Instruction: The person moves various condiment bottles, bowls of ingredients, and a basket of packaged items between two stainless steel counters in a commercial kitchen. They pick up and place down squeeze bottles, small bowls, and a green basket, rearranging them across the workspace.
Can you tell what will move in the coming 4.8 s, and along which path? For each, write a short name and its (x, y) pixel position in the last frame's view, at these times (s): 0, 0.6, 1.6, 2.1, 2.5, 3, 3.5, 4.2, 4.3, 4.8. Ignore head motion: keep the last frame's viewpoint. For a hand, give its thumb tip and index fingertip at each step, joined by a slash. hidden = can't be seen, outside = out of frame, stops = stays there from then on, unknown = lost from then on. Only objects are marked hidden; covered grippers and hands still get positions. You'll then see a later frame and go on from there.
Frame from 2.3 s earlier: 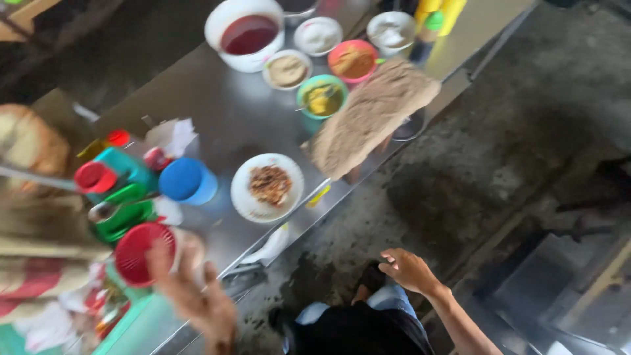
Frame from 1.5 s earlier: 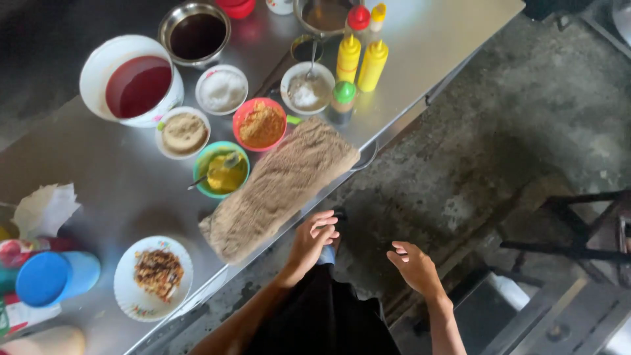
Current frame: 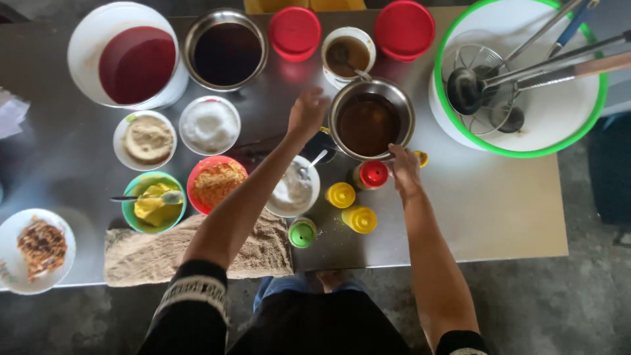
steel bowl of oil: (371, 119) (368, 124) (390, 300) outside outside outside outside outside stops
white tub of oil with spoon: (348, 56) (330, 67) (203, 160) outside outside outside outside outside outside outside
left hand: (327, 95)/(320, 92) (330, 82)/(331, 96) (147, 117)/(204, 141) unknown
right hand: (390, 143)/(391, 148) (390, 142)/(386, 151) outside outside outside outside outside outside outside outside

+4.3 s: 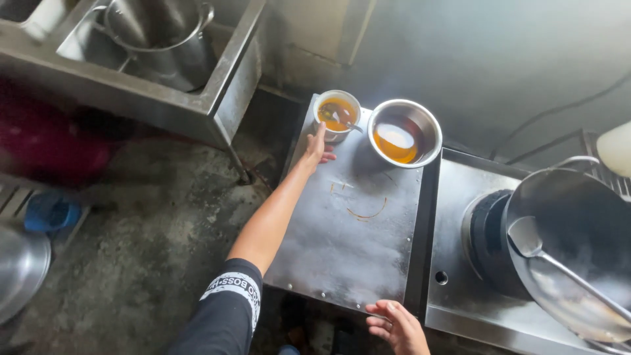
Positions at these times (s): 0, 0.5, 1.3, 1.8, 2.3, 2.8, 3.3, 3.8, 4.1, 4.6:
white tub of oil with spoon: (337, 114) outside stops
left hand: (322, 124)/(326, 137) (182, 318)/(181, 310) outside outside outside outside outside outside outside outside
right hand: (387, 303)/(376, 304) (262, 253)/(256, 262) outside outside outside outside (22, 205)/(6, 177) outside (31, 188)/(39, 158) (27, 103)/(18, 121)

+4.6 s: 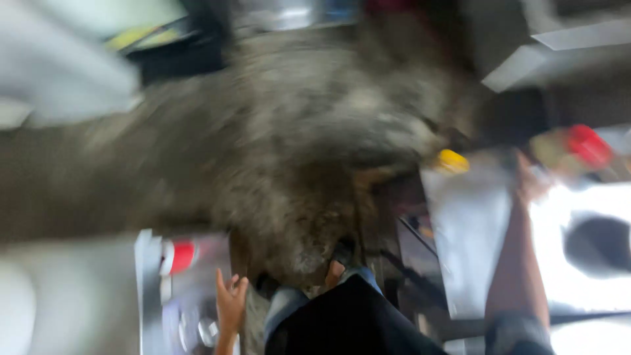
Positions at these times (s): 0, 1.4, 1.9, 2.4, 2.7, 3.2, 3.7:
red-capped sauce bottle: (569, 150) hidden hidden (457, 225) stops
yellow squeeze bottle: hidden outside outside (93, 337) (169, 308) (384, 273) (404, 248)
yellow squeeze bottle: hidden outside (191, 244) (341, 291) (435, 294) (506, 302) (502, 312)
left hand: (246, 272)/(225, 263) (4, 271)/outside (4, 347)/outside unknown
right hand: (552, 160)/(520, 150) (19, 265)/(3, 243) (213, 247)/(230, 229) (349, 280)/(376, 274) (432, 276)/(465, 279) (488, 274)/(520, 274) (476, 277)/(502, 273)

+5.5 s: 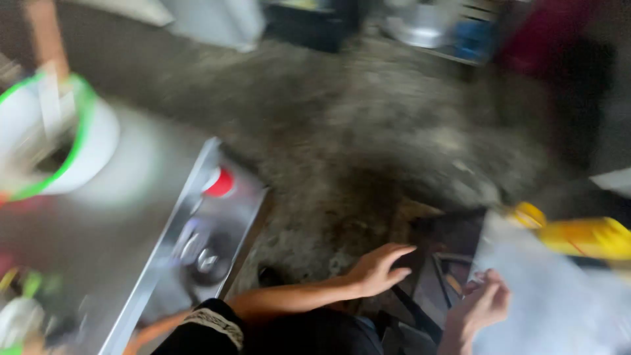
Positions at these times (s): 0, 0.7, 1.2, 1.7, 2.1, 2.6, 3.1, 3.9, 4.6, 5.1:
green-capped sauce bottle: hidden (46, 204) (26, 202) (79, 180) (217, 248) (462, 315) (528, 276) hidden hidden hidden
left hand: (399, 266)/(405, 243) (83, 216)/(50, 234) (51, 193)/(32, 205) (113, 195)/(96, 178) (193, 263)/(197, 221) (195, 273)/(201, 241) (207, 279)/(210, 250) (193, 211)/(194, 188) (171, 67)/(164, 63) outside/(29, 6)
right hand: (483, 268)/(480, 268) (136, 168)/(142, 155) (51, 200)/(55, 174) (97, 195)/(92, 170) (207, 257)/(235, 245) (431, 296)/(467, 315) (502, 266)/(527, 286) (399, 224)/(404, 227) (201, 15)/(205, 12) outside/(116, 1)

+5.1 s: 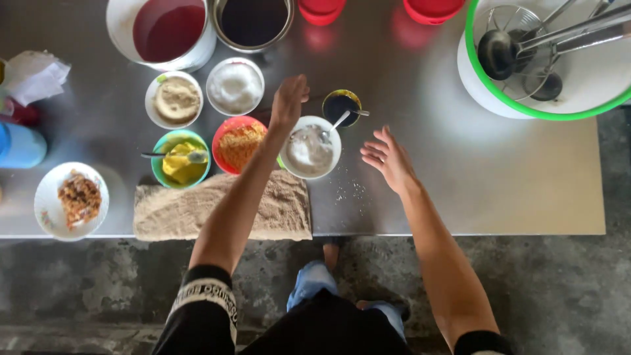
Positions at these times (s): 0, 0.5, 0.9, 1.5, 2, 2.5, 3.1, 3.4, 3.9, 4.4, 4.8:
small cup of dark sauce: (341, 108) (331, 98) (339, 95) (422, 266) outside outside outside outside stops
left hand: (304, 79)/(306, 85) (323, 69)/(323, 88) (333, 77)/(332, 88) (434, 227)/(417, 223) outside outside outside outside (425, 332)/(421, 318) (376, 227)/(363, 212) (363, 229)/(349, 209)
right hand: (383, 128)/(376, 133) (364, 93)/(351, 109) (364, 99)/(354, 106) (453, 275)/(434, 260) outside outside outside outside outside (409, 253)/(406, 228) (379, 229)/(371, 209)

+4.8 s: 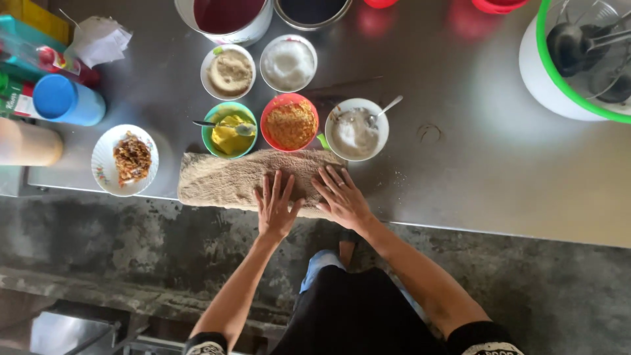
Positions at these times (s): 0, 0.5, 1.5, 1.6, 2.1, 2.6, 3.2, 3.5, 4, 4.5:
white seasoning bowl with spoon: (356, 129) (356, 129) (349, 127) (347, 127) (355, 140) (353, 175) outside outside outside outside
white bowl of white granules: (289, 63) (289, 63) (283, 57) (280, 57) (286, 50) (265, 73) (245, 244) outside outside outside
left hand: (301, 199)/(292, 174) (269, 185)/(258, 168) (268, 77)/(269, 79) (269, 79)/(270, 79) (271, 65)/(268, 61) (250, 83)/(249, 81) (234, 227)/(242, 220) (218, 340)/(231, 332) outside outside
right hand: (316, 202)/(310, 179) (334, 198)/(336, 185) (363, 139)/(368, 140) (361, 138)/(366, 141) (364, 158)/(369, 157) (350, 204)/(355, 200) outside outside outside outside

